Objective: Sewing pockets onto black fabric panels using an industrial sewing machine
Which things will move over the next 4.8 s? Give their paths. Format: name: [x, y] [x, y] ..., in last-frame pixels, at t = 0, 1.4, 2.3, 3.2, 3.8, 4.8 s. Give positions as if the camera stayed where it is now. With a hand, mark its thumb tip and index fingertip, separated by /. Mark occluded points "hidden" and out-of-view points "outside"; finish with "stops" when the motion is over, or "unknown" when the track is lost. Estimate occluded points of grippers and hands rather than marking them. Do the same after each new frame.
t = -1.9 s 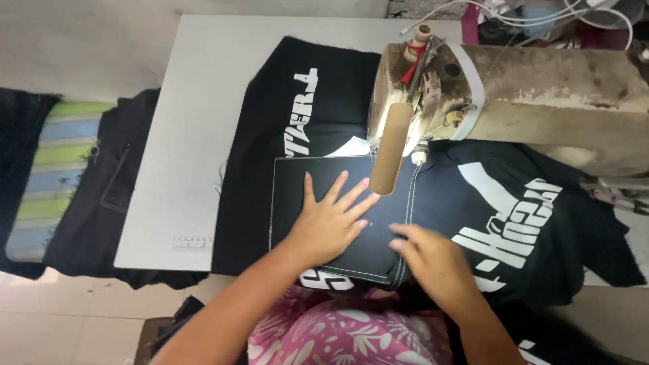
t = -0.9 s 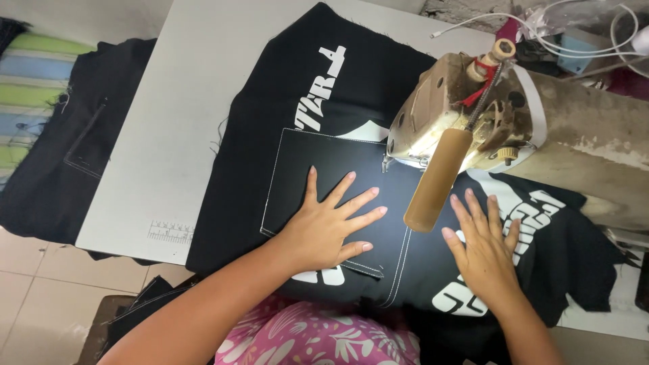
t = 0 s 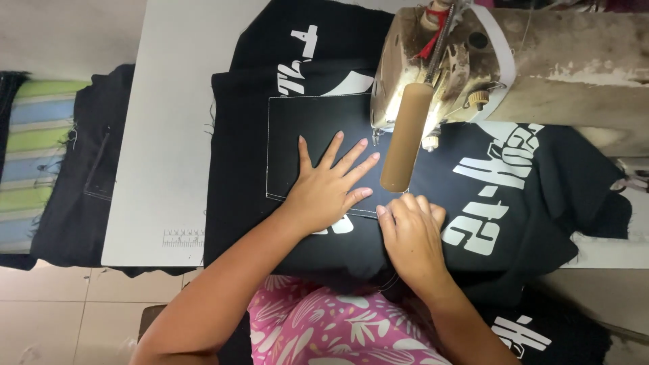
black fabric panel with white lettering and pocket: [365, 162] [358, 144] [359, 143] [359, 141] [356, 136] [348, 110]
left hand: [368, 193]/[379, 162] [318, 163]/[326, 138] [234, 117]/[228, 90] [338, 189]/[369, 187] [352, 208]/[372, 192] [349, 175]/[365, 163]
right hand: [375, 210]/[391, 223] [388, 209]/[378, 181] [390, 206]/[380, 181] [389, 215]/[383, 189] [393, 226]/[382, 198] [389, 190]/[375, 165]

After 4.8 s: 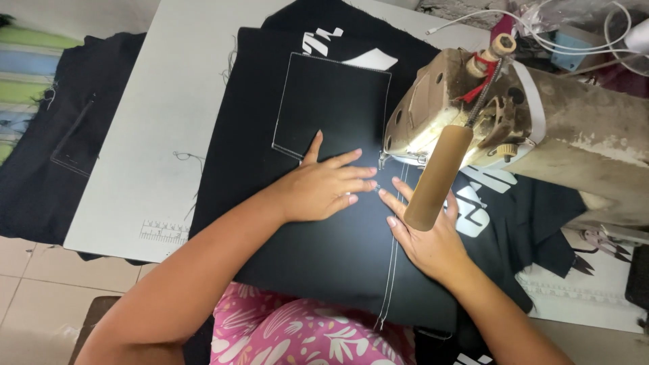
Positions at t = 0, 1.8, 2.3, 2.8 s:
left hand: [354, 197]/[372, 188] [402, 108]/[408, 84] [403, 114]/[410, 83] [372, 110]/[376, 78]

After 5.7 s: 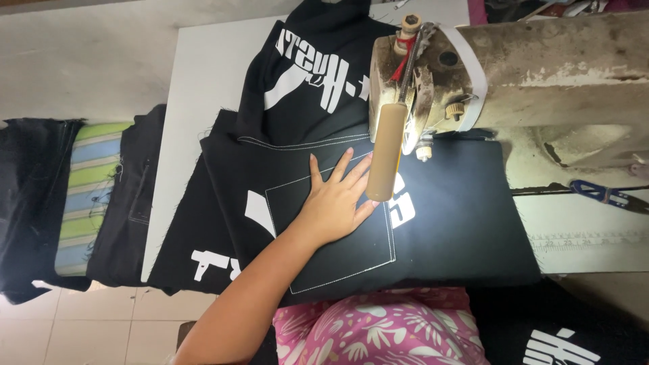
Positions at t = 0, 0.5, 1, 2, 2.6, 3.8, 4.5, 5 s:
black fabric panel with white lettering and pocket: [330, 188] [317, 192] [308, 178] [387, 225] [385, 226] [368, 173] [361, 155] [357, 147]
left hand: [375, 205]/[377, 169] [371, 205]/[374, 170] [326, 133]/[325, 111] [378, 224]/[381, 190] [377, 236]/[379, 208] [353, 216]/[371, 203] [362, 212]/[374, 194] [358, 188]/[372, 176]

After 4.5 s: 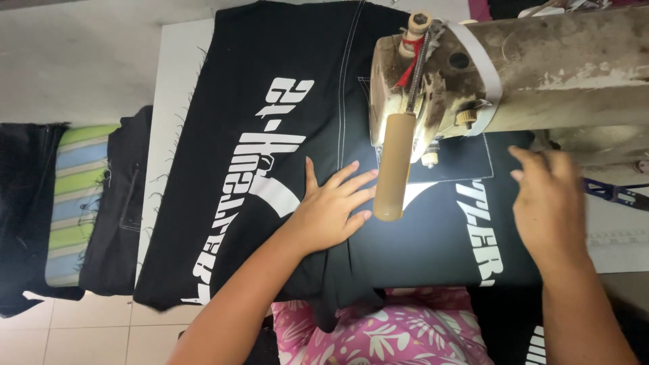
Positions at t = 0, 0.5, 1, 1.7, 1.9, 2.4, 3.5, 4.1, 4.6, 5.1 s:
black fabric panel with white lettering and pocket: [365, 152] [360, 144] [361, 149] [371, 171] [380, 173] [381, 172] [357, 135] [355, 122] [351, 125] [365, 114]
left hand: [367, 213]/[380, 192] [362, 187]/[376, 173] [389, 223]/[374, 188] [304, 155]/[319, 127] [372, 222]/[371, 188] [361, 271]/[383, 254] [352, 192]/[371, 183] [352, 167]/[370, 160] [351, 167]/[369, 158] [345, 169]/[336, 143]

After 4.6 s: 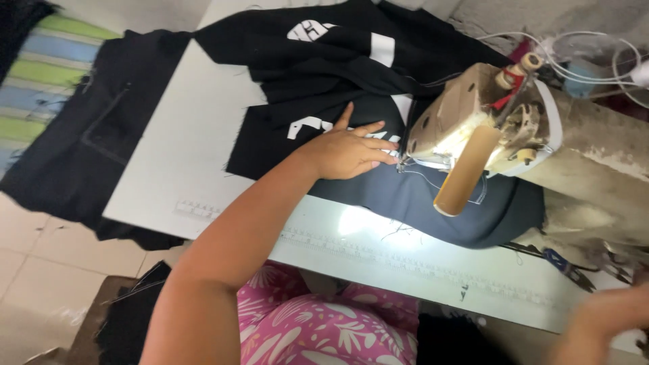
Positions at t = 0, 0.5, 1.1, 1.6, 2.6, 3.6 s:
black fabric panel with white lettering and pocket: [390, 127] [398, 124] [465, 210] [472, 202] [472, 185] [467, 183]
left hand: [376, 164]/[393, 163] [365, 165]/[364, 139] [386, 247]/[401, 210] [377, 264]/[401, 254] [371, 210]/[388, 206] [378, 164]/[398, 164]
right hand: [606, 258]/[598, 260] [503, 182]/[501, 177] [452, 265]/[467, 283] [447, 246]/[448, 215] [424, 221]/[406, 204] [584, 237]/[562, 219]

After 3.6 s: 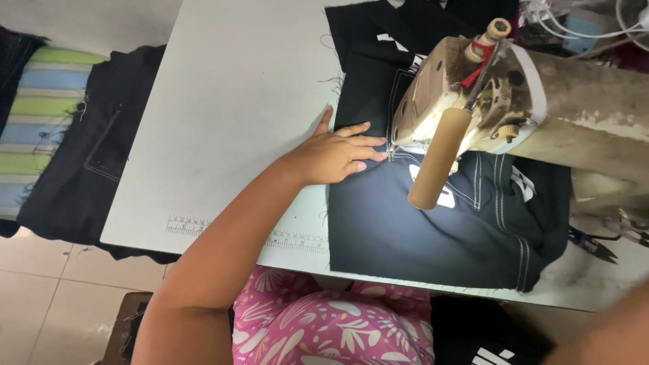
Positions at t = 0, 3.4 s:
black fabric panel with white lettering and pocket: [456, 172] [338, 112]
left hand: [363, 162]/[384, 159] [374, 179]/[390, 155]
right hand: [588, 217]/[563, 199] [600, 250]/[605, 227]

